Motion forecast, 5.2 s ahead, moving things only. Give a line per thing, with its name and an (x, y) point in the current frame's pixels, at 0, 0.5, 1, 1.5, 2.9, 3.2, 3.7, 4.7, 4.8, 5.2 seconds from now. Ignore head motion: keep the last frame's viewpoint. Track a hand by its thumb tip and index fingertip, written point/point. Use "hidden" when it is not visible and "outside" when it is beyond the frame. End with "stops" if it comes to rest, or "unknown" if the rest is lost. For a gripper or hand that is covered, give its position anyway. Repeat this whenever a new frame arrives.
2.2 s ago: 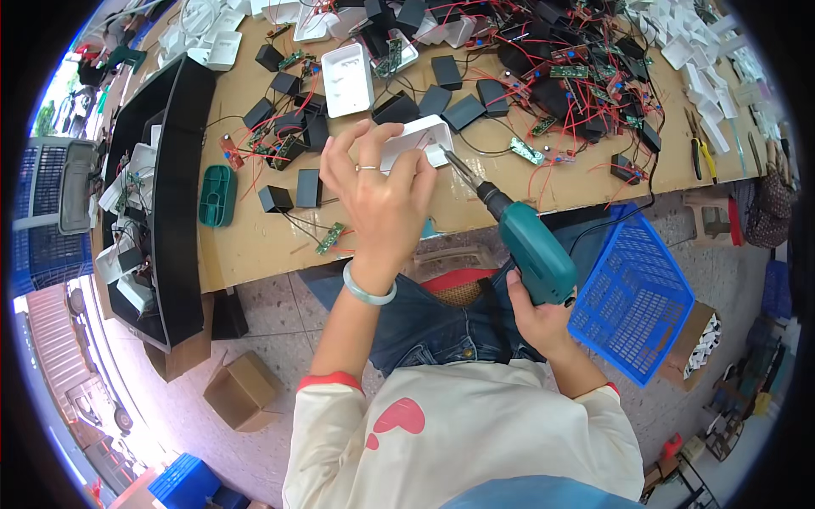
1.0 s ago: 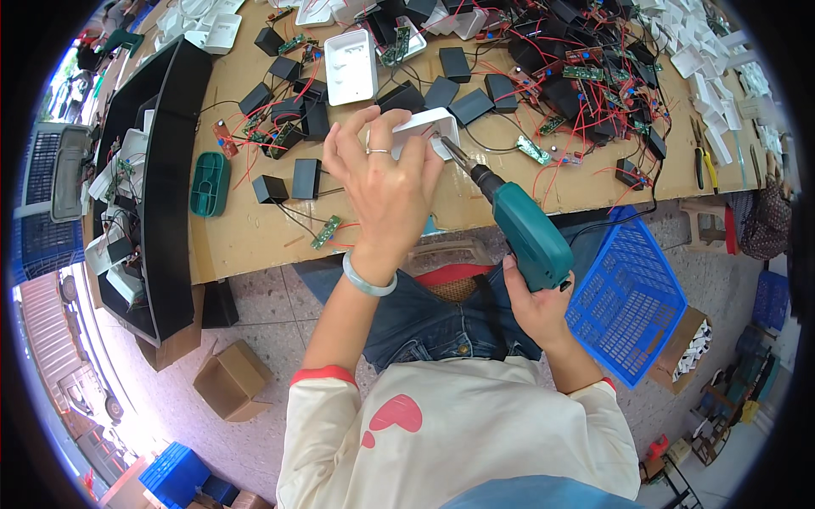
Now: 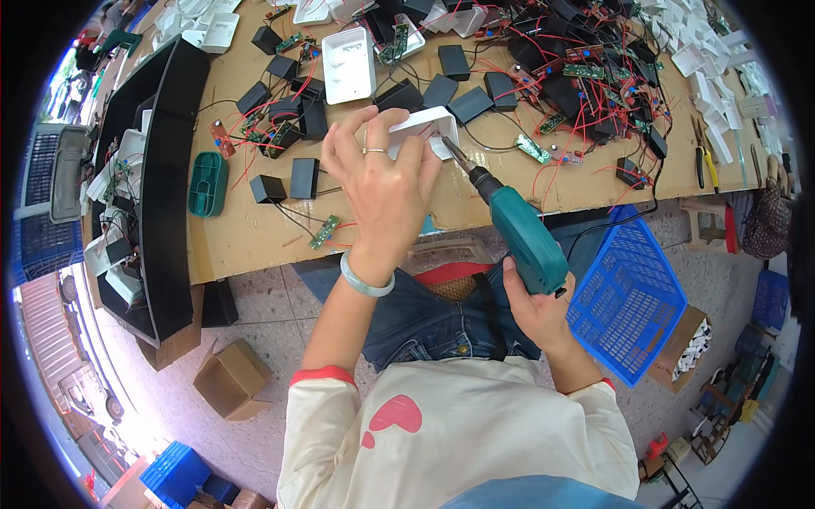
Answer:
teal soldering gun: (523, 235) (522, 236) (523, 233) (566, 246) (601, 247) (601, 247) (610, 243) (615, 230) stops
white plastic case: hidden hidden (422, 134) (423, 133) (422, 133) (422, 135) (408, 121) (108, 161) (106, 166) hidden
right hand: (506, 265)/(517, 240) (508, 266)/(519, 238) (506, 265)/(516, 242) (527, 276)/(536, 249) (555, 276)/(566, 239) (556, 276)/(568, 240) (560, 273)/(570, 235) (570, 254)/(579, 221) stops

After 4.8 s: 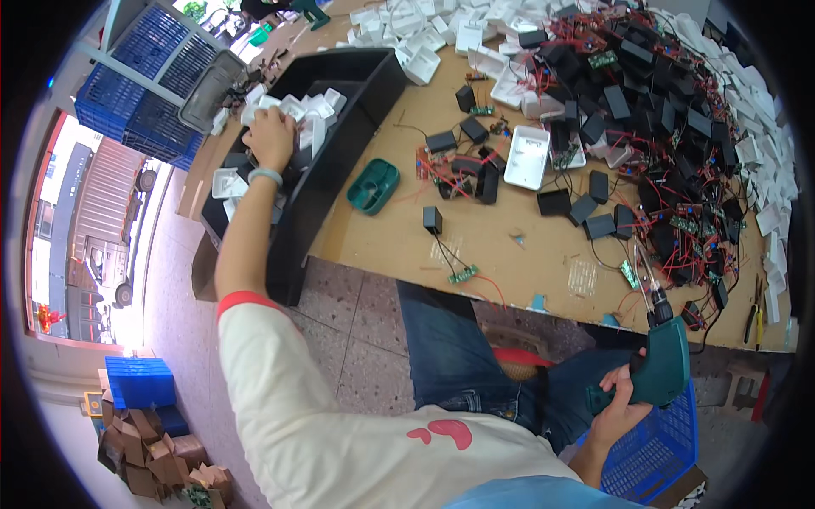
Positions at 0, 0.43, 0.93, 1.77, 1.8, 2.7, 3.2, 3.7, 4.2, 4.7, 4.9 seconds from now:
teal soldering gun: (663, 356) (666, 352) (672, 353) (676, 363) (677, 363) (673, 350) (668, 371) (656, 379) (630, 388) (604, 378) (603, 370)
white plastic case: (527, 157) (527, 157) (527, 157) (573, 274) (572, 274) (565, 258) (565, 258) (565, 258) (565, 258) (573, 258) (574, 257)
black module with circuit board and red wires: (463, 182) (463, 182) (463, 182) (463, 182) (463, 182) (461, 190) (479, 212) (497, 233) (502, 230) (510, 227) (514, 226)
left hand: (287, 117)/(277, 116) (299, 114)/(284, 111) (522, 152)/(522, 125) (573, 259)/(587, 247) (573, 263)/(587, 252) (446, 167)/(452, 146) (518, 227)/(533, 218) (533, 299)/(550, 281) (527, 280)/(556, 267) (563, 266)/(570, 259) (571, 264)/(572, 257)
right hand: (625, 366)/(641, 344) (628, 362)/(644, 341) (633, 362)/(649, 340) (636, 373)/(651, 352) (636, 372)/(652, 351) (635, 361)/(648, 338) (625, 380)/(642, 357) (616, 388)/(633, 366) (594, 399)/(613, 379) (570, 389)/(585, 377) (572, 382)/(588, 367)

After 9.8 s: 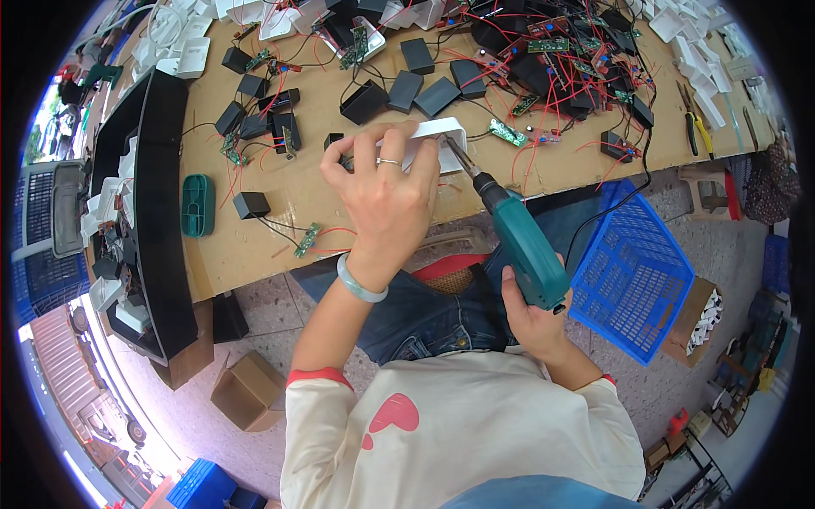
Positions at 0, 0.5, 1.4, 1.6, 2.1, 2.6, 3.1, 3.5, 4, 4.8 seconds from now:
teal soldering gun: (527, 248) (528, 254) (554, 274) (541, 263) (532, 250) (527, 252) (524, 256) (529, 258) (525, 254) (531, 264)
right hand: (503, 275)/(518, 249) (505, 280)/(518, 253) (514, 295)/(522, 275) (507, 289)/(516, 270) (503, 276)/(513, 255) (502, 276)/(516, 252) (499, 280)/(518, 252) (500, 280)/(520, 252) (500, 278)/(517, 250) (504, 286)/(522, 259)

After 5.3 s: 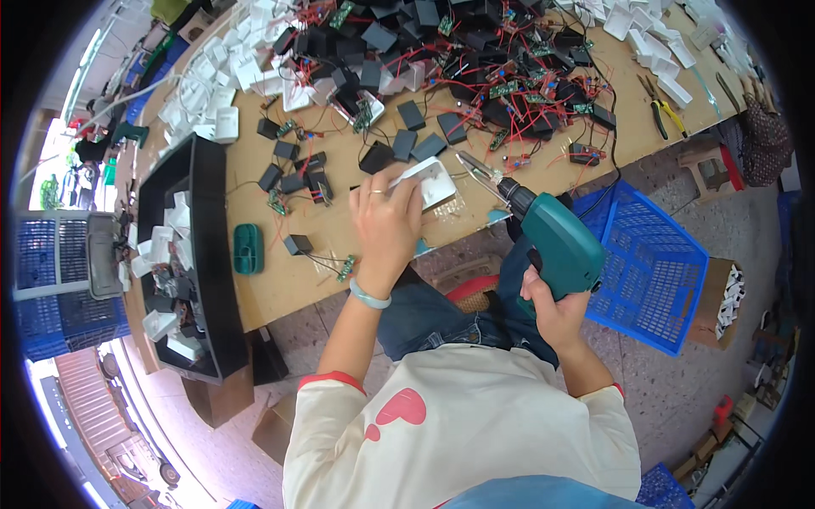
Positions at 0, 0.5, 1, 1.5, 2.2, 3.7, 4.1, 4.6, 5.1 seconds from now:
teal soldering gun: (560, 242) (545, 192) (536, 210) (545, 220) (523, 224) (503, 219) (499, 221) (520, 214) (541, 212)
white plastic case: (424, 186) (391, 157) (391, 186) (384, 185) (386, 183) (392, 183) stops
left hand: (415, 189)/(414, 183) (383, 163)/(379, 161) (376, 194)/(374, 190) (380, 197)/(378, 187) (395, 187)/(389, 186) (400, 188)/(394, 188) stops
right hand: (531, 275)/(532, 253) (525, 240)/(517, 210) (515, 249)/(516, 237) (525, 261)/(522, 234) (511, 262)/(509, 242) (497, 256)/(498, 226) (499, 257)/(495, 225) (506, 256)/(506, 235) (518, 256)/(518, 242)

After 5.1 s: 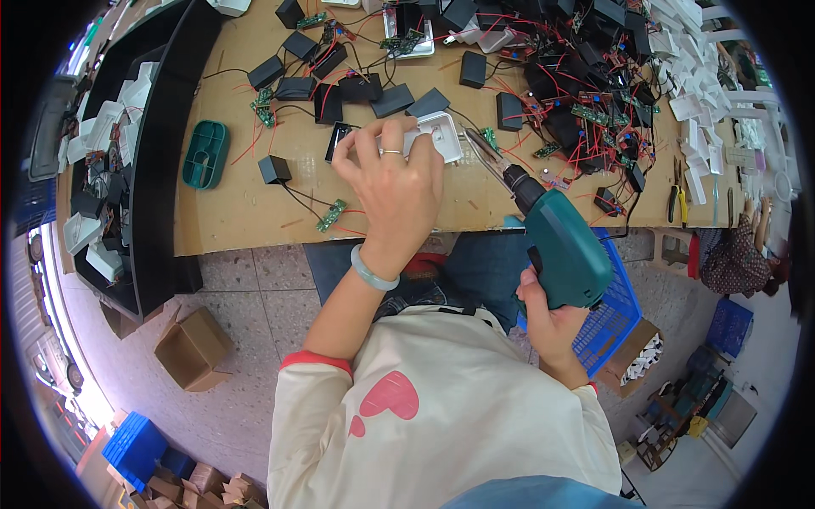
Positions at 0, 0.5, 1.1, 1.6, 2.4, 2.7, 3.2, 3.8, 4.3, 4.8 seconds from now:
teal soldering gun: (564, 244) (549, 241) (539, 237) (544, 232) (535, 228) (535, 228) (529, 227) (531, 231) (582, 245) (587, 246)
right hand: (523, 274)/(529, 261) (514, 270)/(518, 260) (508, 269)/(516, 246) (510, 262)/(515, 250) (506, 259)/(511, 248) (507, 259)/(512, 247) (509, 256)/(513, 248) (508, 270)/(521, 240) (538, 274)/(552, 249) (542, 273)/(555, 250)

